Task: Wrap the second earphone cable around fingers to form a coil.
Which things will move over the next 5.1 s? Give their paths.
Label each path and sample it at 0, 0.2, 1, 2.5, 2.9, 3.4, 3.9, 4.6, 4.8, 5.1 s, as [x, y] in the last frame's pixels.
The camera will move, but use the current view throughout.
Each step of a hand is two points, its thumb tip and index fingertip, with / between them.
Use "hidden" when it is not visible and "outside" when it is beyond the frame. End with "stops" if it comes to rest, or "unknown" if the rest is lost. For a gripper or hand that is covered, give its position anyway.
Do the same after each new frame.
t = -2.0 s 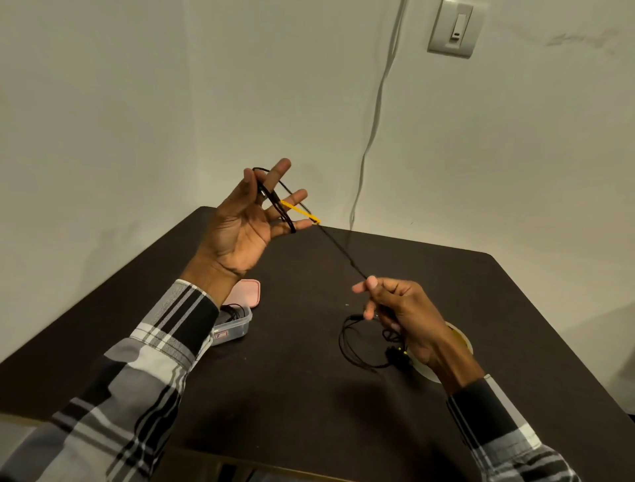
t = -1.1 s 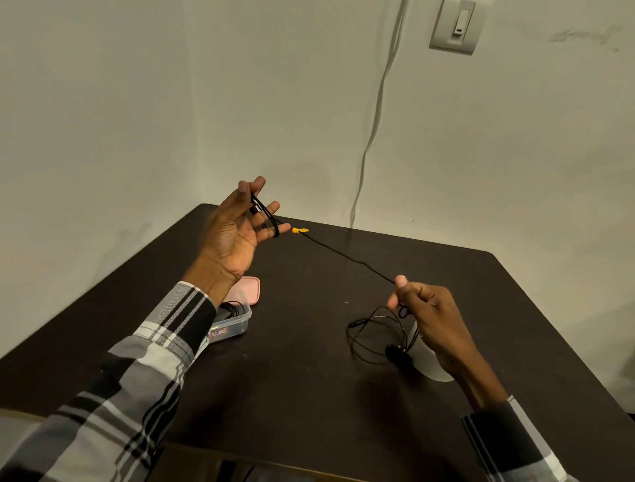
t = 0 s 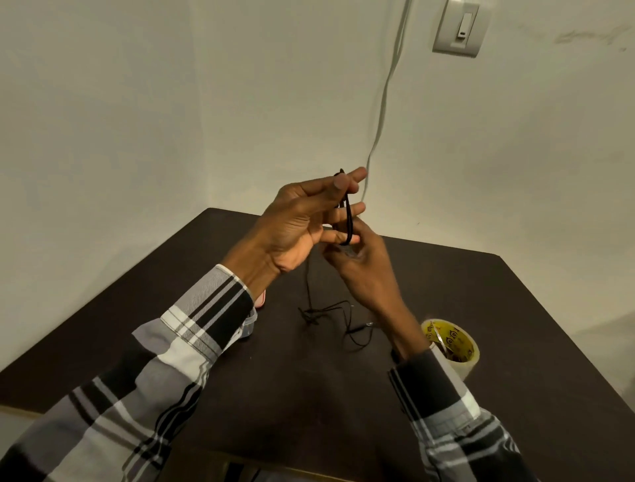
black earphones with yellow tie: [347, 211] [331, 207] [341, 253] [271, 228] [260, 226] [291, 237] [300, 218] [330, 242] [333, 244] [328, 257]
left hand: [350, 188]/[364, 197] [330, 178]/[345, 187] [345, 269]/[351, 272] [277, 205]/[283, 213] [263, 202]/[270, 209] [300, 218]/[305, 226] [301, 191]/[311, 201] [337, 262]/[341, 266] [340, 267]/[341, 271] [329, 275]/[333, 283]
right hand: [328, 243]/[325, 228] [316, 246]/[312, 233] [376, 252]/[373, 257] [387, 265]/[387, 268] [408, 257]/[389, 272] [357, 256]/[362, 239] [366, 237]/[349, 242] [366, 267]/[362, 279] [377, 257]/[370, 271] [384, 256]/[387, 256]

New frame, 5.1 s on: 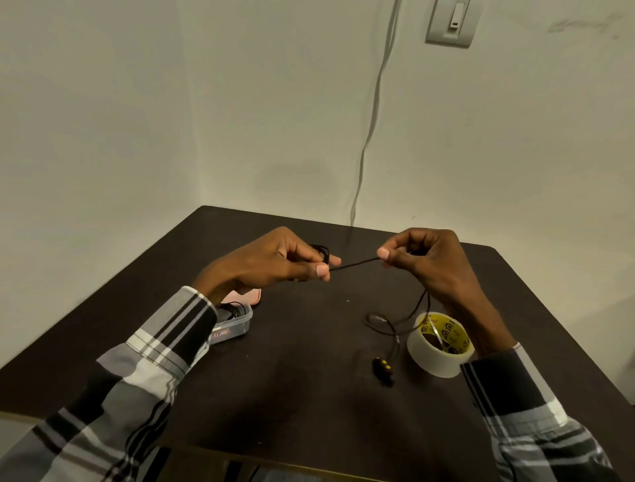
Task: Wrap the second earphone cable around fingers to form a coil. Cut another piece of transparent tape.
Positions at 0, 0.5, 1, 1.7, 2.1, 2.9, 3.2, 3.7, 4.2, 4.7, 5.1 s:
black earphones with yellow tie: [322, 253] [323, 236] [314, 180] [336, 289] [313, 250] [330, 278] [307, 316] [328, 315] [339, 327] [357, 321] [353, 304]
small metal scissors: [439, 337] [439, 337] [439, 337] [439, 337] [439, 337] [439, 337] [439, 337] [439, 337] [434, 329] [394, 310] [388, 305]
left hand: [323, 271]/[329, 279] [327, 214]/[341, 230] [323, 197]/[333, 193] [339, 295]/[354, 303] [311, 228]/[324, 231] [333, 285]/[328, 304] [331, 281]/[334, 299] [321, 293]/[327, 292] [331, 294]/[340, 305] [387, 292]/[365, 299] [382, 283]/[356, 281]
right hand: [379, 251]/[382, 251] [343, 237]/[342, 253] [342, 284]/[329, 283] [363, 245]/[362, 234] [328, 290]/[321, 286] [335, 292]/[337, 290] [333, 285]/[331, 283] [457, 271]/[459, 274] [429, 333]/[440, 324] [385, 301]/[381, 309] [389, 292]/[383, 308]

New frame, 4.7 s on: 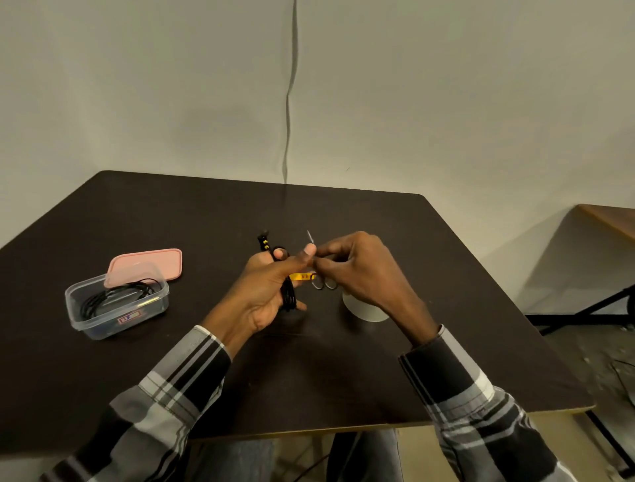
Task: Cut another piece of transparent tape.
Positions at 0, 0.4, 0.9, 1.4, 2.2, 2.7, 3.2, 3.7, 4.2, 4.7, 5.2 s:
black earphones with yellow tie: [286, 282] [281, 265] [282, 255] [262, 264] [231, 221] [234, 220] [232, 220] [236, 209] [274, 168] [269, 167] [281, 165]
roll of transparent tape: [365, 300] [365, 300] [365, 300] [344, 277] [294, 264] [293, 269] [296, 274] [303, 283] [302, 298] stops
small metal scissors: [319, 266] [312, 262] [346, 248] [354, 260] [337, 255] [336, 257] [336, 260] [339, 256] [333, 263] [345, 248] [351, 250]
left hand: [315, 249]/[293, 259] [310, 240]/[282, 241] [313, 225]/[280, 228] [289, 242]/[261, 242] [278, 235]/[244, 224] [277, 239]/[246, 223] [274, 248]/[246, 227] [277, 235]/[249, 217] [303, 203]/[286, 180] [308, 207]/[276, 183] [317, 212]/[287, 186]
right hand: [314, 258]/[311, 267] [316, 248]/[314, 265] [332, 262]/[339, 265] [348, 278]/[346, 274] [324, 276]/[322, 269] [322, 279]/[321, 272] [324, 280]/[320, 275] [325, 275]/[325, 276] [317, 272]/[330, 290] [335, 267]/[351, 251] [350, 269]/[361, 250]

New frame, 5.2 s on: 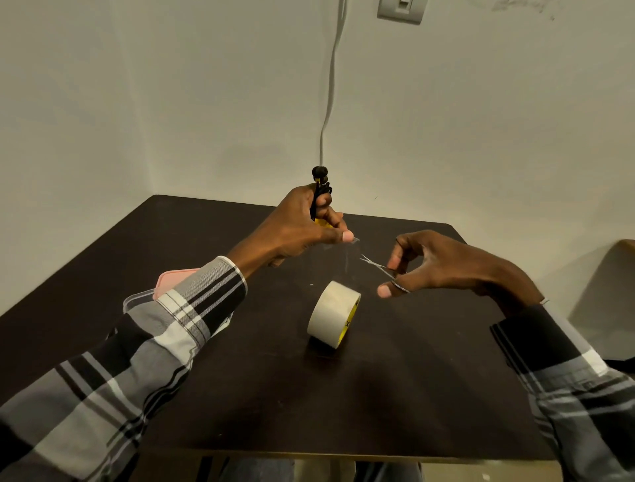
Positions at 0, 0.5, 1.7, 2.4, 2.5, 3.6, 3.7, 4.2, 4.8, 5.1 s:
black earphones with yellow tie: [319, 194] [318, 194] [296, 257] [267, 246] [262, 247] [286, 261] [287, 262] [299, 278] [292, 271] [286, 272]
roll of transparent tape: [334, 314] [335, 317] [333, 314] [328, 316] [322, 312] [363, 320] stops
small metal scissors: [385, 272] [375, 267] [393, 239] [350, 274] [351, 276] [372, 291] [365, 295] [359, 291] [364, 310] [364, 310]
piece of transparent tape: hidden hidden [336, 268] [303, 249] [297, 250] [329, 268] [332, 270] [344, 277] [336, 270] [339, 272]
left hand: [351, 237]/[324, 212] [346, 238]/[320, 212] [343, 279]/[320, 258] [307, 256]/[285, 247] [301, 258]/[282, 248] [309, 263]/[292, 258] [309, 265]/[293, 259] [321, 274]/[301, 265] [318, 266]/[296, 260] [311, 267]/[291, 261]
right hand: [381, 291]/[391, 274] [379, 289]/[389, 268] [377, 248]/[384, 254] [337, 294]/[339, 290] [335, 290]/[333, 292] [360, 304]/[368, 298] [358, 311]/[367, 300] [363, 308]/[371, 292] [346, 251]/[354, 262] [343, 270]/[357, 257]

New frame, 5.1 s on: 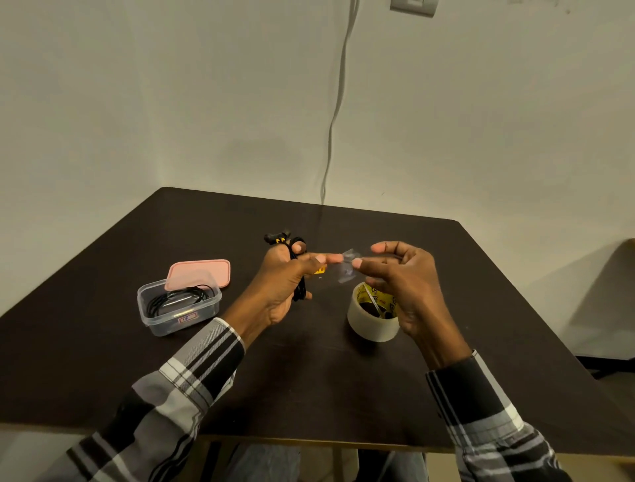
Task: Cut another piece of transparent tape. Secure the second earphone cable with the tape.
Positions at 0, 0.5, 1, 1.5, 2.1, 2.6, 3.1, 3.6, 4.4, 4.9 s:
black earphones with yellow tie: [297, 264] [316, 278] [321, 298] [313, 270] [319, 287] [312, 298] [320, 288] [320, 281] [319, 288] [325, 292]
piece of transparent tape: [349, 265] [341, 205] [305, 227] [353, 215] [322, 209] [324, 229] [325, 247] [340, 214] [327, 253] [327, 259]
left hand: [321, 259]/[301, 254] [313, 230]/[311, 272] [322, 226]/[319, 288] [311, 224]/[294, 255] [310, 219]/[312, 276] [333, 227]/[317, 287] [333, 262]/[334, 290] [325, 251]/[313, 279] [318, 251]/[324, 278] [330, 261]/[324, 289]
right hand: [354, 263]/[368, 250] [342, 257]/[361, 199] [323, 285]/[327, 209] [363, 234]/[375, 197] [327, 264]/[356, 190] [327, 285]/[341, 204] [331, 274]/[350, 197] [346, 242]/[377, 182] [330, 264]/[358, 201] [318, 271]/[351, 200]

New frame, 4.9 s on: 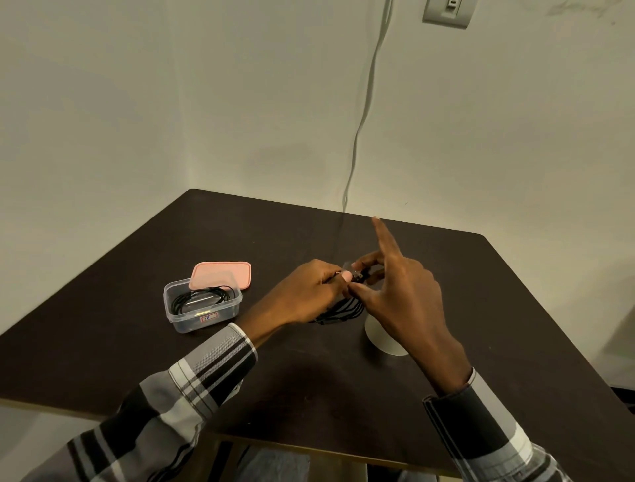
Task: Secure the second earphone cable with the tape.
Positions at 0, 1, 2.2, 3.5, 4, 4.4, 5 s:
black earphones with yellow tie: [344, 301] [348, 297] [349, 293] [352, 289] [351, 290] [360, 282] [342, 279]
piece of transparent tape: [348, 268] [349, 261] hidden hidden [352, 262] [359, 256] [344, 250]
left hand: [351, 270]/[344, 298] [350, 254]/[362, 286] [346, 252]/[348, 286] [354, 254]/[354, 260] [351, 260]/[359, 267] [360, 260]/[368, 262] [334, 254]/[342, 262]
right hand: [338, 279]/[375, 210] [352, 277]/[350, 263] [357, 283]/[355, 264] [362, 277]/[363, 265] [366, 273]/[359, 256] [370, 265]/[369, 254] [358, 279]/[357, 257]

